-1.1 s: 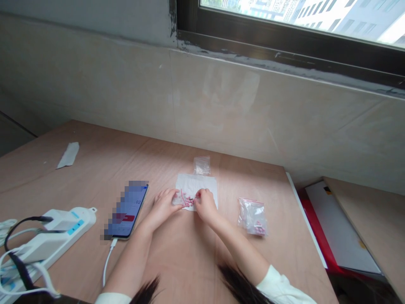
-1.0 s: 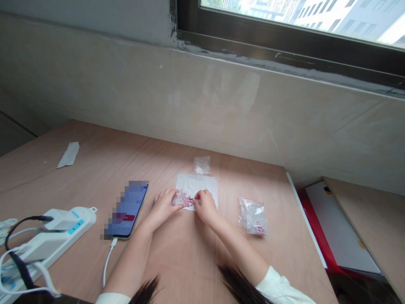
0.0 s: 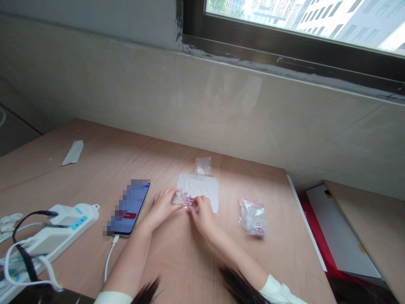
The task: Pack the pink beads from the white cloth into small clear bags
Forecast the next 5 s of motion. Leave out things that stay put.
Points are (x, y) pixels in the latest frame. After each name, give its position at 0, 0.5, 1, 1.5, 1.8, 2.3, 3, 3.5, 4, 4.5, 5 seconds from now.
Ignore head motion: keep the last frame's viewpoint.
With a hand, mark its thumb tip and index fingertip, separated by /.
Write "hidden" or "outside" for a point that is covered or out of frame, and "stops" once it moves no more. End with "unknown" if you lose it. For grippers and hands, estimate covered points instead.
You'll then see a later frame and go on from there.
small clear zip bag: (179, 198) (182, 201) (190, 196) (190, 198) (193, 198) (190, 201) (191, 196) (193, 203) (253, 217) stops
left hand: (183, 203)/(181, 191) (187, 206)/(184, 195) (186, 188)/(188, 193) (184, 188)/(185, 190) (190, 189)/(190, 194) (192, 194)/(192, 198) (189, 185)/(188, 192) (191, 191)/(191, 194) (178, 203)/(179, 205) (178, 206)/(179, 211) (178, 205)/(179, 212)
right hand: (193, 206)/(192, 205) (188, 198)/(187, 199) (198, 190)/(199, 188) (199, 189)/(199, 191) (197, 186)/(198, 189) (192, 193)/(194, 195) (196, 182)/(196, 190) (194, 199)/(194, 205) (262, 214)/(263, 216) (224, 186)/(224, 177) (211, 171)/(207, 173)

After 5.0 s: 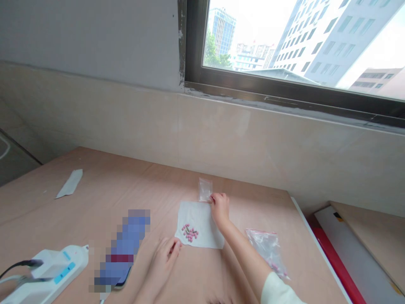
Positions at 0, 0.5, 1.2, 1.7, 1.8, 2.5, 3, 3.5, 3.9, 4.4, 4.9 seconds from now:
small clear zip bag: (206, 191) (203, 236) (196, 236) (188, 250) (189, 246) (183, 239) (185, 235) stops
left hand: (181, 242)/(182, 251) (190, 234)/(192, 232) (190, 236)/(184, 245) (190, 259)/(193, 232) (191, 256)/(192, 228) (183, 246)/(185, 228) (185, 242)/(186, 225) (183, 242)/(183, 225) (184, 240)/(185, 224) (184, 243)/(184, 225) (188, 237)/(187, 220)
right hand: (214, 198)/(210, 200) (212, 245)/(213, 249) (202, 235)/(204, 243) (195, 237)/(198, 246) (196, 232)/(198, 243) (200, 239)/(196, 239) (200, 233)/(198, 233) (196, 235)/(192, 231) (196, 233)/(194, 234) (197, 237)/(195, 237) (188, 232)/(187, 233)

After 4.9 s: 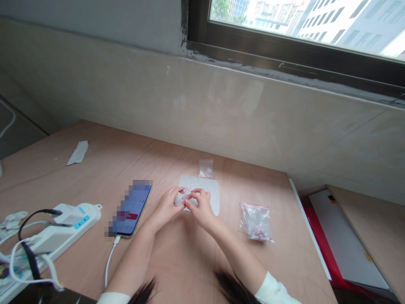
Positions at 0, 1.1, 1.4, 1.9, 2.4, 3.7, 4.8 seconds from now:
small clear zip bag: (182, 199) (167, 202) (167, 203) (168, 199) (175, 205) (168, 201) (198, 195)
left hand: (186, 203)/(186, 190) (166, 194)/(168, 195) (166, 195)/(167, 196) (167, 192)/(168, 193) (170, 197)/(172, 199) (166, 193)/(169, 192) (169, 187)/(170, 183)
right hand: (186, 199)/(185, 200) (201, 200)/(200, 202) (191, 209)/(190, 208) (196, 205)/(193, 207) (188, 197)/(186, 198) (190, 201)/(188, 201) (197, 191)/(195, 194)

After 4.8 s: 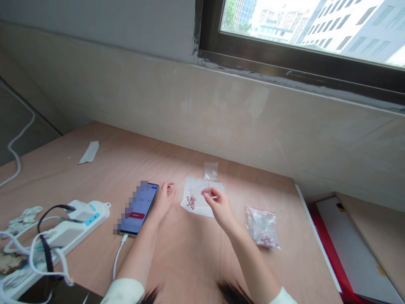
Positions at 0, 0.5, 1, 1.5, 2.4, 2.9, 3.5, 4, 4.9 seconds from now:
small clear zip bag: (206, 197) (206, 203) (218, 200) (217, 204) (205, 205) (202, 200) (201, 204) (265, 224) (264, 226)
left hand: (176, 188)/(177, 184) (160, 184)/(162, 185) (200, 193)/(202, 194) (212, 194)/(211, 199) (203, 196)/(202, 204) (201, 184)/(198, 191) (202, 200)/(198, 195) (190, 203)/(188, 203) (187, 203)/(186, 205)
right hand: (205, 193)/(202, 195) (207, 198)/(204, 200) (222, 197)/(217, 194) (221, 198)/(221, 195) (209, 196)/(208, 198) (205, 197)/(201, 202) (208, 199)/(201, 202) (276, 222)/(270, 221) (213, 179)/(208, 179)

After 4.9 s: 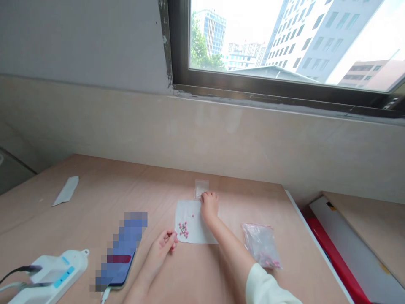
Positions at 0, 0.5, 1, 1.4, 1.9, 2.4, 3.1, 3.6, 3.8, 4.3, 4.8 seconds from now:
small clear zip bag: (202, 189) (193, 221) (184, 222) (183, 231) (188, 235) (182, 247) (170, 227) (172, 232) (172, 232) (168, 232) (165, 232)
left hand: (177, 233)/(177, 235) (183, 227)/(185, 223) (189, 233)/(182, 240) (191, 242)/(178, 252) (183, 235)/(175, 244) (176, 245)/(188, 225) (177, 237)/(174, 218) (179, 236)/(176, 222) (179, 234)/(176, 223) (175, 234)/(173, 223) (173, 231)/(171, 222)
right hand: (204, 199)/(199, 200) (205, 221)/(205, 226) (204, 225)/(204, 226) (191, 232)/(191, 243) (196, 237)/(199, 246) (195, 248)/(195, 258) (194, 216)/(192, 217) (189, 232)/(187, 230) (189, 233)/(186, 233) (183, 233)/(179, 231) (186, 233)/(181, 238)

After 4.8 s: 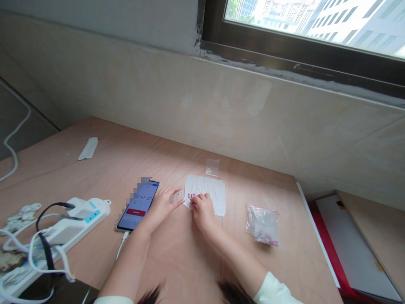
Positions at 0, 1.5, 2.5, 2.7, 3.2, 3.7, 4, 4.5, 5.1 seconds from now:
small clear zip bag: (178, 198) (182, 197) (167, 192) (161, 193) (147, 198) (150, 201) (174, 194) (163, 185) (175, 190)
pink bead: hidden hidden (181, 183) (181, 183) (181, 183) (181, 183) (181, 183) (167, 163) hidden
left hand: (184, 199)/(183, 191) (187, 199)/(185, 192) (175, 195)/(175, 187) (170, 195)/(169, 188) (158, 202)/(159, 190) (161, 205)/(162, 194) (182, 196)/(182, 189) (171, 185)/(171, 178) (183, 191)/(181, 183)
right hand: (195, 203)/(190, 206) (195, 193)/(194, 195) (146, 231)/(144, 223) (142, 231)/(143, 228) (132, 243)/(126, 245) (143, 244)/(136, 248) (205, 196)/(202, 198) (171, 166)/(168, 164) (208, 188)/(206, 189)

